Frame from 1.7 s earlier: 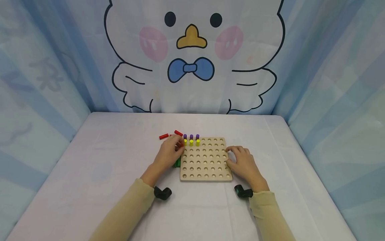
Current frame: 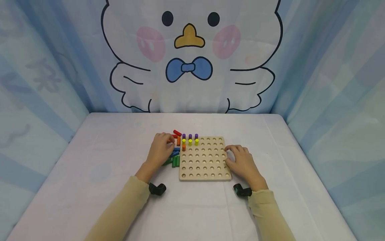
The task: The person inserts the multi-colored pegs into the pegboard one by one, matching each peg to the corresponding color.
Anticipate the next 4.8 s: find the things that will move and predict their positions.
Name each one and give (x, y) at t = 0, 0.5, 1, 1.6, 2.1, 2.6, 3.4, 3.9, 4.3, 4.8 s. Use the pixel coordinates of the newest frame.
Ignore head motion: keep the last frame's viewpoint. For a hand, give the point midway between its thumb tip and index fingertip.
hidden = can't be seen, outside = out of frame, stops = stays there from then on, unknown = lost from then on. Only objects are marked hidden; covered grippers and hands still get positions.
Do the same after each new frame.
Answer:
orange peg: hidden (170, 141) (170, 142) (172, 141) (180, 141) (190, 147) stops
left hand: (176, 143) (173, 142) (173, 145) (177, 141) (185, 141) (191, 145) (191, 148) (186, 143) (181, 141) (178, 143)

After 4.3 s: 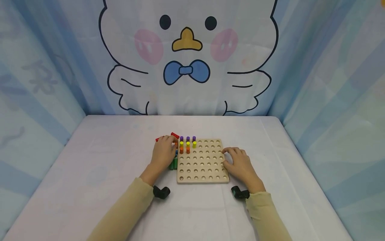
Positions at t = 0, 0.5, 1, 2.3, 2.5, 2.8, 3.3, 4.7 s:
orange peg: (176, 144) (176, 143) (175, 142) (177, 142) (180, 142) (185, 144) (194, 146) hidden
left hand: (179, 143) (176, 145) (176, 144) (176, 136) (178, 135) (185, 137) (197, 142) (199, 149)

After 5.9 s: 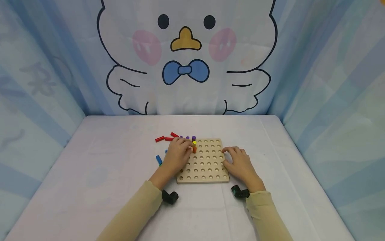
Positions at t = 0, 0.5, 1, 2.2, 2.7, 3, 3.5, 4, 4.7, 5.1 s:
green peg: hidden hidden (165, 164) (175, 154) (180, 154) stops
left hand: (194, 147) (176, 151) (170, 164) (181, 154) (184, 153) (185, 155) (184, 156) (178, 160) (176, 165) (175, 163)

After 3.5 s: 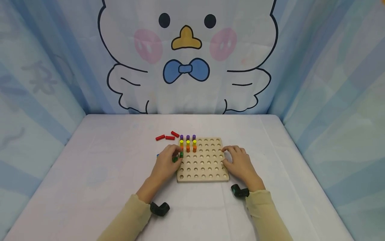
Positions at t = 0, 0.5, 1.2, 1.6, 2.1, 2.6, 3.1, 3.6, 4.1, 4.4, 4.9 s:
green peg: (172, 162) (172, 162) (170, 163) (171, 163) (170, 160) (174, 155) (180, 151) (185, 153) (188, 155) stops
left hand: (184, 154) (178, 158) (176, 163) (176, 162) (176, 160) (179, 153) (185, 150) (189, 150) (189, 152) stops

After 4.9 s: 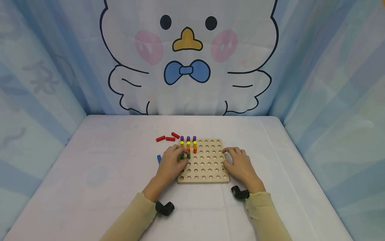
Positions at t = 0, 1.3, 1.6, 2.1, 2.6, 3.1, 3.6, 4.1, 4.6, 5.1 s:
green peg: hidden (174, 161) (174, 161) (175, 159) (179, 152) (184, 148) (190, 150) (194, 153) stops
left hand: (189, 156) (179, 160) (178, 160) (179, 159) (184, 151) (189, 148) (192, 148) (195, 151) (196, 154) (196, 154)

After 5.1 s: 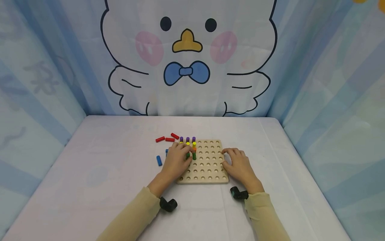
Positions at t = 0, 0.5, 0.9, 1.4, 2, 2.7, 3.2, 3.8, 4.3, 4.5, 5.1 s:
blue peg: (159, 161) (159, 161) hidden hidden hidden (172, 159) (174, 157) (179, 158) (180, 160) stops
left hand: (195, 154) (193, 156) (183, 154) (168, 156) (166, 163) (174, 161) (179, 156) (184, 157) (185, 160) stops

